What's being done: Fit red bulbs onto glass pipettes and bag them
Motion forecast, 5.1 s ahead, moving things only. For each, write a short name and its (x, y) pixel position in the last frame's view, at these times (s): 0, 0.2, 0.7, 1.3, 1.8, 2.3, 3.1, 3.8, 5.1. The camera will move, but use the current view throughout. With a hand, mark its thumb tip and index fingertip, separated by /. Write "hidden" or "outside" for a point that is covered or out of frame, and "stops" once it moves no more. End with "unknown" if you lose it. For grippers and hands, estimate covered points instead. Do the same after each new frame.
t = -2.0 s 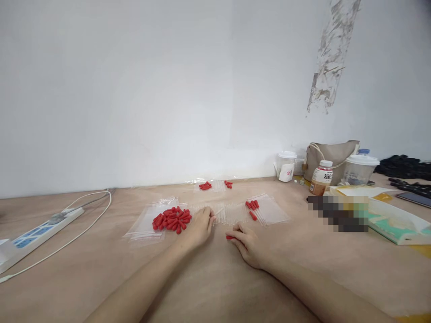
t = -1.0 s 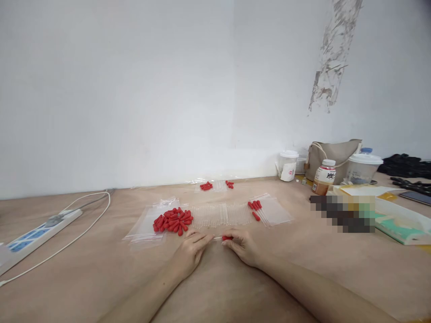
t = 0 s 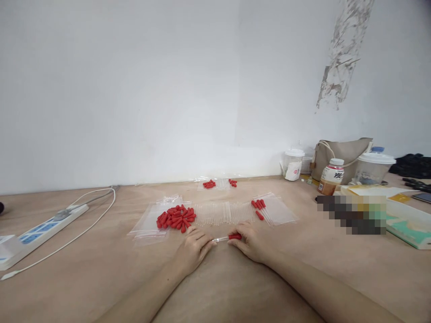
red rubber bulb: (234, 237) (233, 240) (230, 242) (251, 197) (261, 198) hidden hidden hidden hidden
clear glass pipette: (219, 240) (218, 242) (217, 244) (245, 218) (269, 210) hidden hidden hidden hidden
red rubber bulb: (259, 215) (259, 215) (259, 215) (259, 215) (259, 215) (259, 212) (237, 242) (239, 240) (232, 230)
clear glass pipette: hidden hidden hidden hidden hidden hidden hidden (233, 213) (219, 232)
left hand: (214, 242)/(215, 243) (214, 242)/(212, 248) (215, 243)/(214, 250) (212, 240)/(215, 233) (212, 241)/(215, 242) (212, 241)/(215, 242) (218, 213)/(218, 214) (232, 206)/(229, 201) (215, 234)/(222, 234)
right hand: (230, 241)/(229, 239) (230, 243)/(229, 243) (226, 245)/(224, 246) (248, 201)/(247, 192) (260, 201)/(258, 197) (255, 214)/(261, 214) (240, 239)/(242, 241) (239, 241)/(241, 243) (232, 233)/(226, 233)

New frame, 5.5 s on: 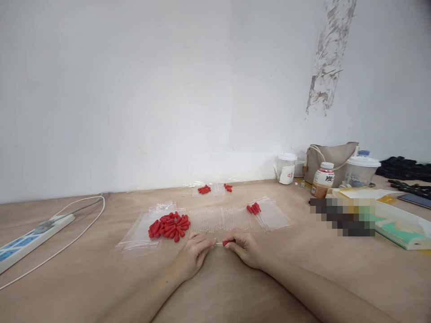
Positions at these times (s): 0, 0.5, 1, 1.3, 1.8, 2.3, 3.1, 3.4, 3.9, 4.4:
red rubber bulb: (228, 242) (229, 243) (234, 243) (232, 245) (230, 246) (232, 229) (255, 204) hidden hidden hidden
clear glass pipette: (215, 243) (216, 244) (218, 246) (217, 247) (217, 248) (218, 241) (262, 217) hidden hidden hidden
clear glass pipette: hidden hidden hidden hidden hidden hidden hidden hidden (246, 217) (223, 239)
left hand: (210, 246)/(218, 245) (211, 246)/(218, 247) (211, 247)/(212, 252) (212, 248)/(211, 255) (212, 249)/(211, 257) (213, 248)/(217, 250) (211, 250)/(215, 252) (211, 249)/(215, 251) (189, 227)/(189, 229) (185, 218)/(187, 220)
right hand: (228, 244)/(223, 247) (227, 246)/(224, 246) (231, 247)/(229, 246) (229, 249)/(228, 250) (228, 249)/(225, 251) (226, 230)/(226, 226) (252, 203)/(254, 202) (249, 212)/(251, 213) (248, 211)/(250, 214) (233, 244)/(233, 247)

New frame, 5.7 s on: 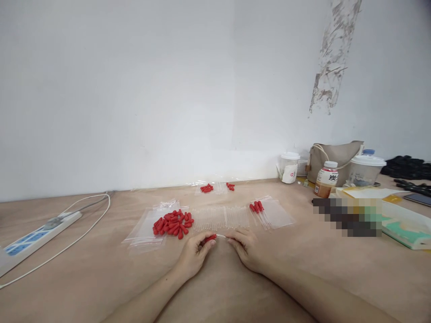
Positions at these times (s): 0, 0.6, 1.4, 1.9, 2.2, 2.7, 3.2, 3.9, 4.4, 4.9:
red rubber bulb: (210, 238) (215, 252) (213, 244) (256, 206) (257, 209) hidden hidden hidden hidden hidden
clear glass pipette: (225, 237) (228, 247) (226, 244) (264, 217) (265, 219) hidden hidden hidden hidden hidden
red rubber bulb: hidden hidden hidden hidden hidden hidden (188, 216) (199, 237) (209, 238) (211, 245)
clear glass pipette: hidden hidden hidden hidden hidden hidden (225, 230) (226, 237) (223, 237) (223, 242)
left hand: (214, 241)/(218, 239) (220, 251)/(220, 260) (213, 248)/(217, 236) (209, 246)/(211, 244) (208, 247)/(211, 245) (208, 248)/(210, 245) (193, 219)/(192, 219) (205, 237)/(204, 241) (210, 240)/(214, 241) (214, 245)/(217, 249)
right hand: (231, 240)/(223, 240) (234, 246)/(228, 251) (233, 245)/(231, 247) (254, 207)/(258, 209) (255, 209)/(258, 211) (252, 212)/(254, 216) (237, 232)/(234, 235) (232, 237)/(228, 241) (230, 237)/(225, 240) (229, 239)/(222, 243)

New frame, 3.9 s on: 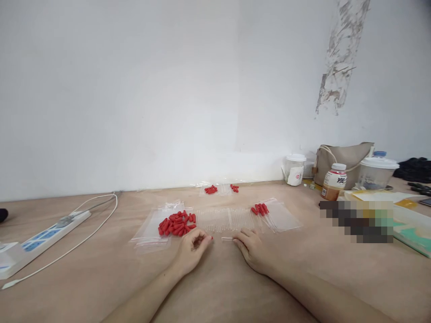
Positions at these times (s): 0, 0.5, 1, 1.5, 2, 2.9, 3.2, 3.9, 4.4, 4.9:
red rubber bulb: (204, 238) (214, 240) (216, 247) (214, 249) (215, 251) (265, 208) (264, 209) hidden hidden hidden
clear glass pipette: (231, 239) (228, 239) (228, 244) (228, 248) (227, 250) (271, 220) (271, 221) hidden hidden hidden
clear glass pipette: hidden hidden hidden hidden hidden hidden hidden hidden (240, 222) (230, 235)
left hand: (210, 239)/(209, 242) (215, 242)/(219, 243) (219, 247)/(221, 251) (220, 250)/(221, 253) (221, 252)/(223, 254) (210, 247)/(215, 240) (211, 247)/(215, 245) (197, 234)/(193, 232) (192, 230)/(194, 229) (197, 228)/(196, 230)
right hand: (237, 239)/(233, 243) (235, 239)/(229, 242) (233, 241)/(227, 245) (233, 247)/(233, 255) (229, 248)/(230, 257) (264, 212)/(268, 219) (261, 213)/(267, 218) (255, 218)/(256, 218) (241, 220)/(243, 223) (240, 239)/(230, 239)

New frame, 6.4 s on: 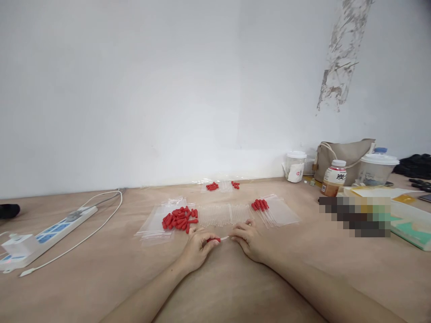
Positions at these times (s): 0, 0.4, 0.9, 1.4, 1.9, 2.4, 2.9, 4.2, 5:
red rubber bulb: (215, 240) (213, 240) (211, 242) (212, 240) (213, 244) (212, 246) (215, 243) (261, 204) hidden
clear glass pipette: (229, 237) (229, 236) (228, 241) (228, 239) (229, 242) (228, 244) (229, 243) (267, 214) hidden
left hand: (218, 240)/(221, 244) (219, 240)/(221, 243) (221, 243)/(218, 247) (221, 244)/(218, 245) (221, 245)/(220, 247) (222, 246)/(221, 248) (220, 245)/(221, 247) (212, 242)/(214, 241) (195, 221)/(196, 222)
right hand: (235, 235)/(230, 240) (235, 236)/(230, 239) (234, 240)/(232, 245) (231, 238)/(232, 248) (232, 242)/(236, 252) (229, 241)/(233, 251) (233, 244)/(233, 246) (258, 207)/(259, 211) (249, 218)/(250, 219)

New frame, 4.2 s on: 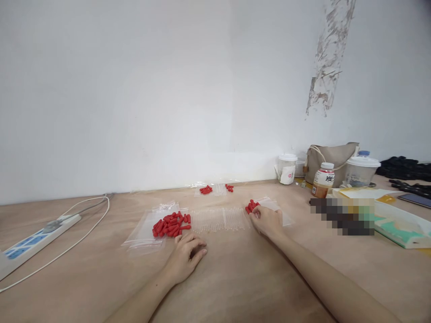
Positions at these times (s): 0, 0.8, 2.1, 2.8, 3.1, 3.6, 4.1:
red rubber bulb: hidden (182, 228) (210, 241) (215, 252) (212, 256) (212, 253) (242, 208)
clear glass pipette: hidden (242, 223) (226, 239) (227, 247) (226, 252) (224, 251) (249, 219)
left hand: (206, 250)/(207, 249) (188, 228)/(189, 229) (212, 243)/(217, 244) (218, 252)/(220, 259) (219, 256)/(219, 261) (218, 257)/(219, 255) (207, 254)/(208, 250)
right hand: (252, 211)/(253, 215) (243, 223)/(244, 223) (235, 240)/(228, 241) (236, 244)/(225, 247) (233, 251)/(232, 257) (229, 253)/(227, 257) (247, 212)/(249, 217)

